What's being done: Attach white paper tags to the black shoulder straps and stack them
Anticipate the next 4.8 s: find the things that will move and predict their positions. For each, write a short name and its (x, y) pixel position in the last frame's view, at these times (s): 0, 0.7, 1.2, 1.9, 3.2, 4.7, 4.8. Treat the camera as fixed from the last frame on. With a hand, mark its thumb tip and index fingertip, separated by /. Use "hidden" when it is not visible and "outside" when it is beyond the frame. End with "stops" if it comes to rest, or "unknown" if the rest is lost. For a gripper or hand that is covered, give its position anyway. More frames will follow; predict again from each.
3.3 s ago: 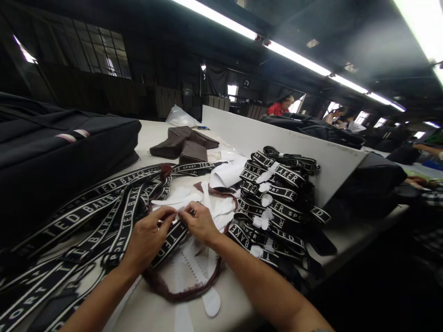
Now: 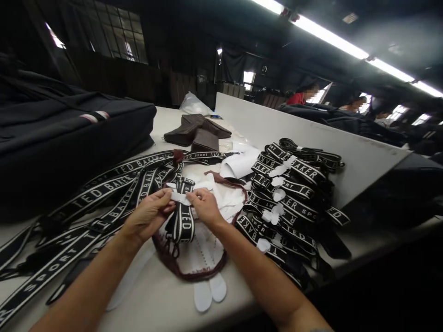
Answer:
black lettered shoulder strap: (182, 210) (183, 209) (193, 210) (295, 157) stops
black lettered shoulder strap: hidden hidden hidden hidden (159, 155) outside hidden
right hand: (187, 195)/(190, 203) (191, 193)/(194, 201) (185, 191)/(183, 206) (292, 147)/(292, 142) (171, 141)/(165, 138) unknown

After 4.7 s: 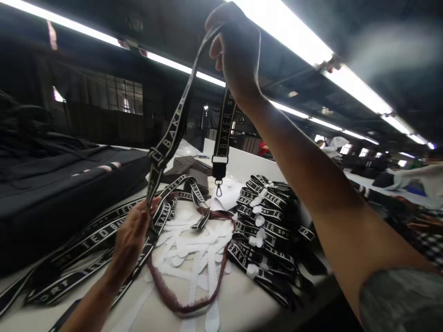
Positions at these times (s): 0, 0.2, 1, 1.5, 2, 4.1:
black lettered shoulder strap: (190, 83) (211, 101) (291, 168) (291, 214) (256, 212) (280, 261)
left hand: (150, 211)/(156, 199) (112, 191)/(179, 180) unknown

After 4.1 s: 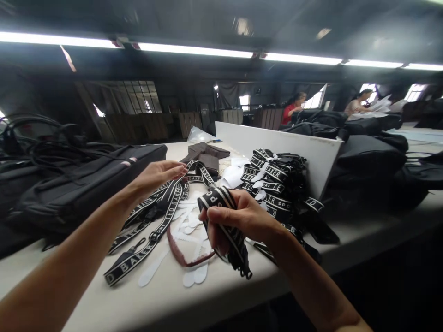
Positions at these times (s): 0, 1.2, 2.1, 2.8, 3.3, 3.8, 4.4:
black lettered shoulder strap: (225, 226) (207, 213) (205, 211) (137, 188) (169, 191) (172, 197) (196, 208)
white paper tag: hidden hidden hidden (192, 217) (193, 221) (193, 202) (189, 199)
right hand: (211, 214)/(204, 219) (210, 185)/(213, 197) (207, 188)/(208, 190) (195, 211)/(195, 210) (193, 219)/(198, 216) (200, 204)/(201, 205) (192, 203)/(199, 211)

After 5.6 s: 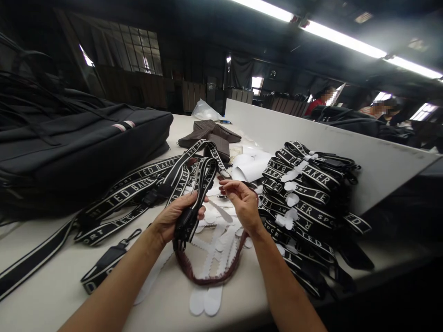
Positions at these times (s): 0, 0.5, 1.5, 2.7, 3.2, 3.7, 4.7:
black lettered shoulder strap: (196, 201) (191, 202) (195, 206) (206, 202) (204, 204) (202, 211) (202, 223)
white paper tag: (219, 209) (216, 220) (200, 231) (208, 217) (207, 210) (202, 208) (202, 207)
left hand: (198, 194)/(205, 200) (193, 191)/(199, 196) (198, 195)/(199, 205) (209, 204)/(209, 212) (207, 204)/(205, 207) (208, 208)/(205, 215) (208, 209)/(203, 211)
right hand: (227, 190)/(222, 189) (209, 207)/(205, 198) (208, 213)/(203, 214) (207, 207)/(209, 208) (205, 206)/(204, 205) (205, 208)/(198, 208) (203, 208)/(202, 208)

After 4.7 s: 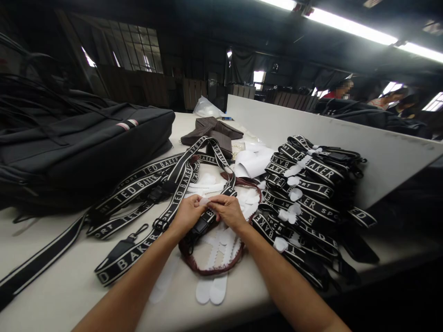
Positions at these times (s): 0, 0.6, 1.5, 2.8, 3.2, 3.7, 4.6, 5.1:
black lettered shoulder strap: (206, 218) (207, 220) (209, 219) (209, 218) (205, 207) (210, 209) (212, 205) (296, 146)
left hand: (212, 204)/(206, 206) (210, 203)/(212, 208) (207, 202)/(212, 204) (207, 198)/(206, 206) (198, 187)/(195, 196) (204, 188)/(202, 198) (210, 196)/(206, 207) (201, 188)/(198, 200)
right hand: (207, 203)/(205, 203) (206, 205)/(214, 206) (207, 202)/(209, 205) (211, 195)/(215, 208) (208, 195)/(212, 207) (211, 192)/(208, 201) (215, 197)/(211, 199) (302, 147)/(298, 142)

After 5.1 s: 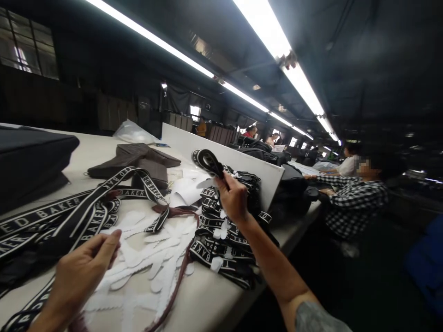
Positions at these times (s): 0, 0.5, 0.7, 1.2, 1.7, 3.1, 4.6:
black lettered shoulder strap: (220, 174) (239, 173) stops
black lettered shoulder strap: (114, 181) (114, 181) (114, 181) (106, 192) (111, 162) (163, 170) (71, 309)
left hand: (122, 232)/(116, 251) (120, 234)/(115, 255) (120, 234)/(115, 255) (92, 233)/(93, 253) (90, 218)/outside unknown
right hand: (218, 177)/(217, 173) (229, 174)/(228, 178) (178, 199)/(175, 199) (86, 226)/(62, 227) (109, 98)/(103, 106) (186, 173)/(153, 169) outside

